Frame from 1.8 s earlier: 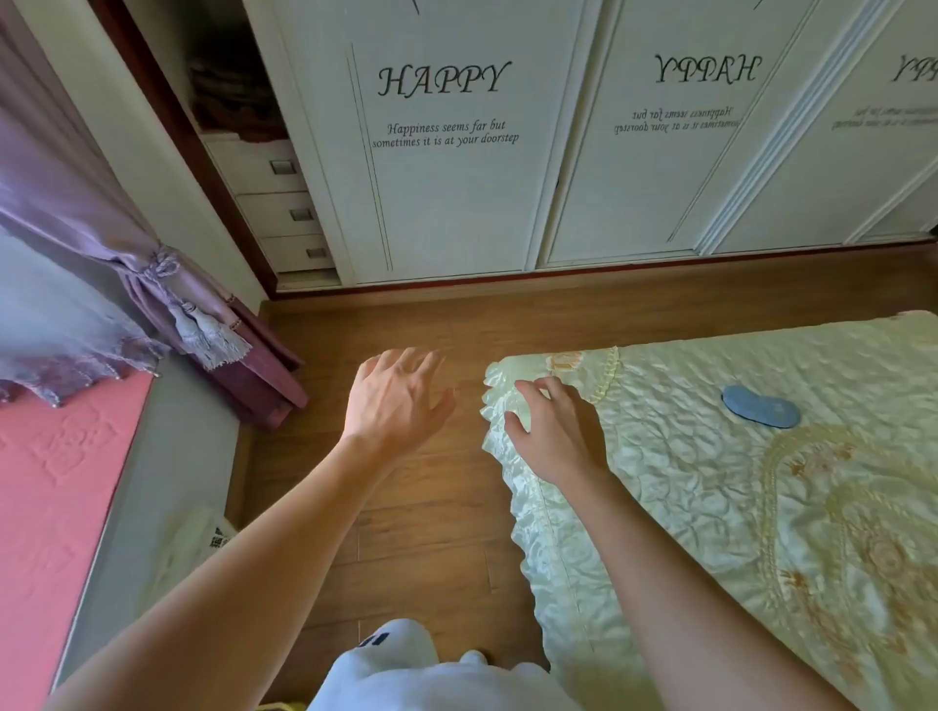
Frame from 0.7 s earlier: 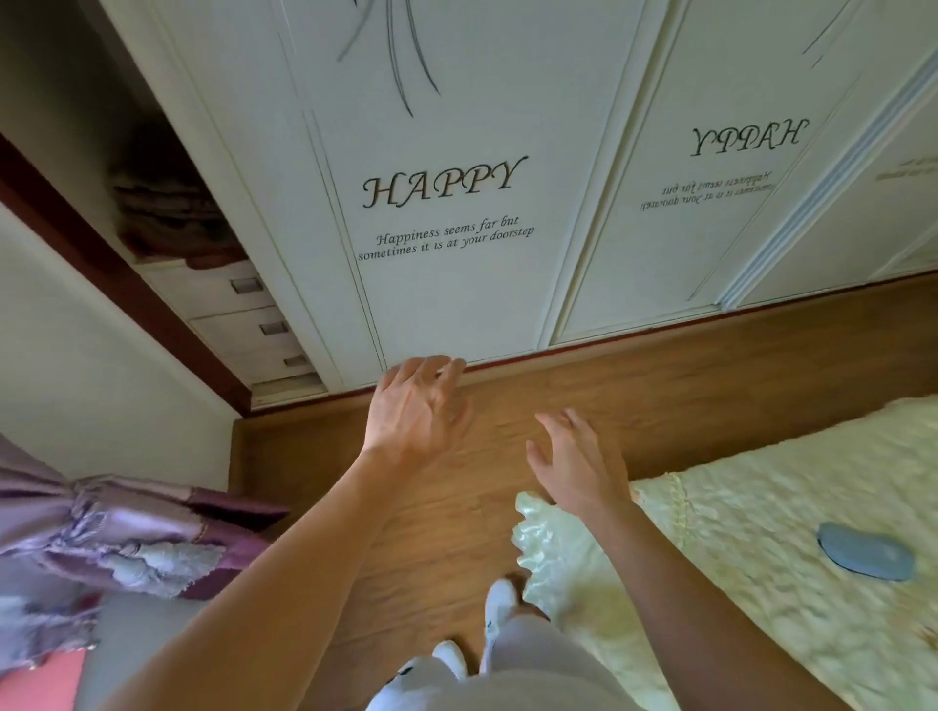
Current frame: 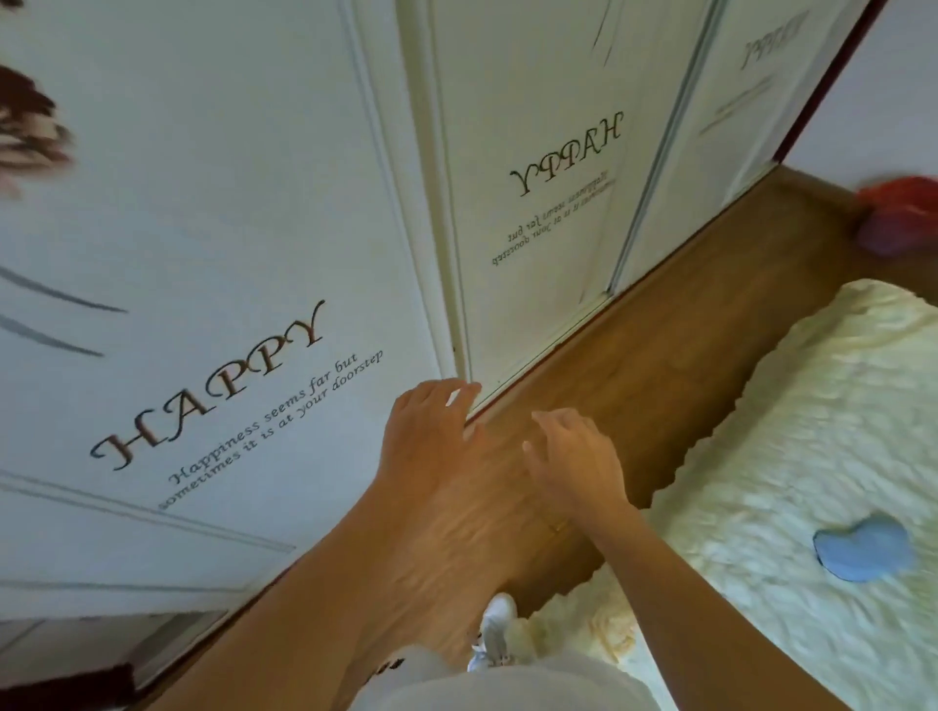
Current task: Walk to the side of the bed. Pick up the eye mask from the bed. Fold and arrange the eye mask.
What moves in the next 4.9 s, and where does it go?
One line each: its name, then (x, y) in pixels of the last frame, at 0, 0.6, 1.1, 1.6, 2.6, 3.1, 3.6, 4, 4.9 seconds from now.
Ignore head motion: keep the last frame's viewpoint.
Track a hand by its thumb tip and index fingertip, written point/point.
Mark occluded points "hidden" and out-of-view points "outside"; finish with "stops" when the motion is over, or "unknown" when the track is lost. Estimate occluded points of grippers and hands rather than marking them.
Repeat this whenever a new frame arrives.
blue eye mask with black lining: (865, 548) (865, 548) (865, 548) (865, 548) (865, 548) (875, 562) (876, 560) outside outside
left hand: (475, 426)/(471, 395) (623, 286)/(628, 270) (734, 231)/(749, 224) (930, 334)/outside (927, 492)/outside (867, 523)/(885, 557) (893, 540)/(895, 555) outside outside
right hand: (524, 440)/(534, 416) (648, 345)/(661, 334) (741, 292)/(756, 293) (903, 393)/(937, 413) (906, 527)/(931, 562) (816, 529)/(855, 562) (856, 555)/(871, 564) outside outside

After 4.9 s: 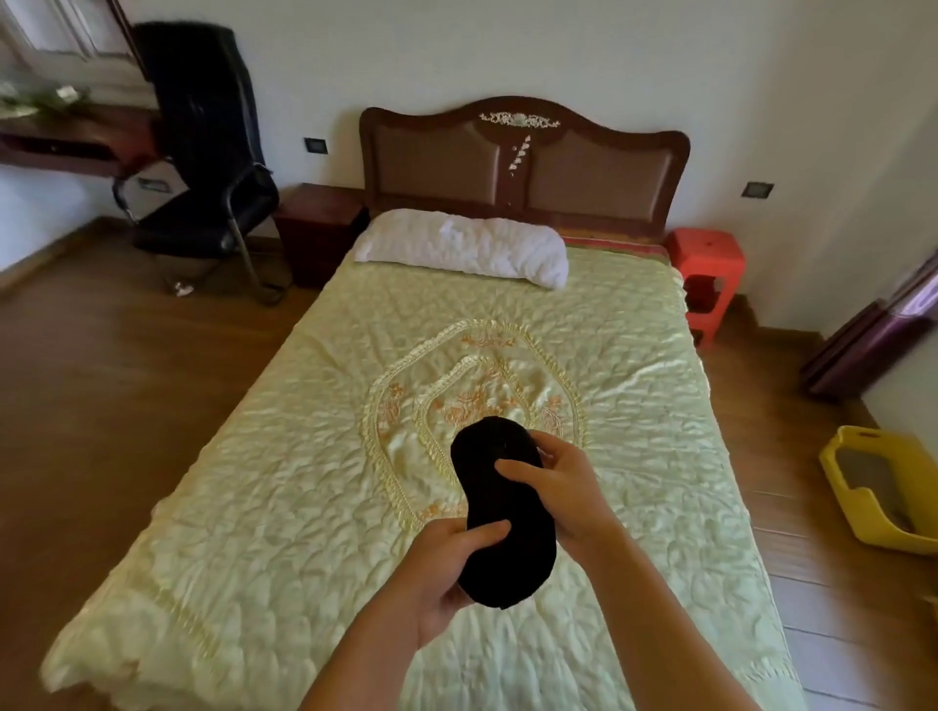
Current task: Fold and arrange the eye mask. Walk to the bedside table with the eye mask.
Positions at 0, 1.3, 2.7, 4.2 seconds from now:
blue eye mask with black lining: (504, 510) (472, 512) outside outside
left hand: (511, 531)/(518, 532) (477, 513)/(478, 499) outside outside
right hand: (500, 472)/(499, 444) (509, 512)/(514, 479) outside outside

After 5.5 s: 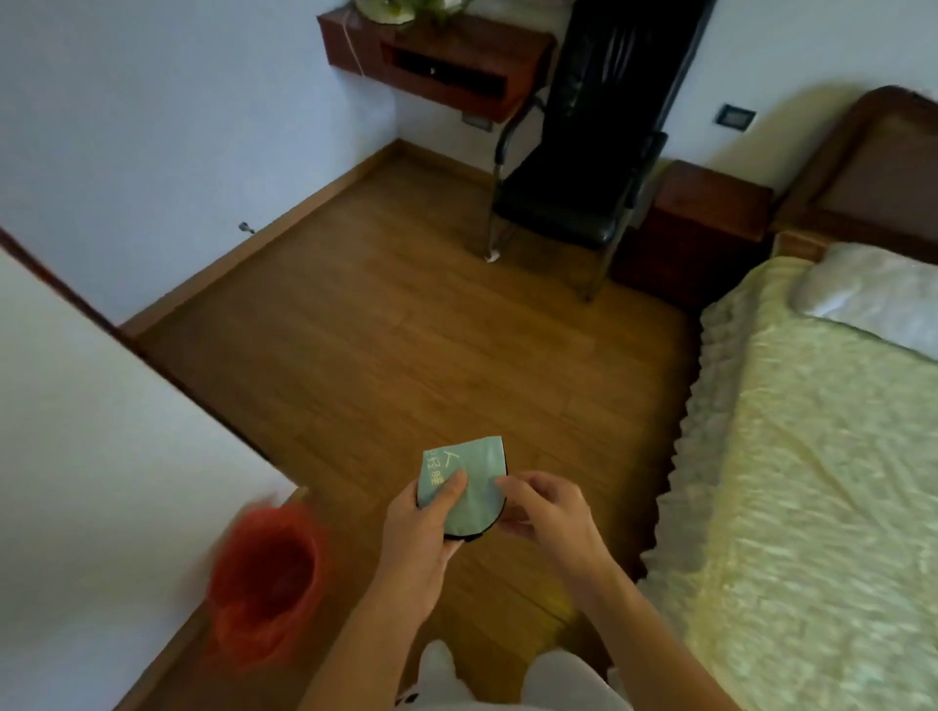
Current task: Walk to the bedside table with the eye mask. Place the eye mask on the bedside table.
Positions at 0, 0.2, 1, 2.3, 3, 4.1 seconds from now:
blue eye mask with black lining: (463, 485) (519, 422) (729, 237) (755, 105) (789, 74) (729, 168)
left hand: (466, 483)/(456, 470) (523, 417)/(518, 410) (741, 226)/(727, 233) (761, 96)/(751, 104) (793, 68)/(786, 74) (726, 169)/(723, 170)
right hand: (497, 479)/(492, 483) (553, 419)/(546, 425) (758, 239)/(743, 249) (778, 105)/(769, 111) (806, 74)/(799, 82) (746, 184)/(745, 187)

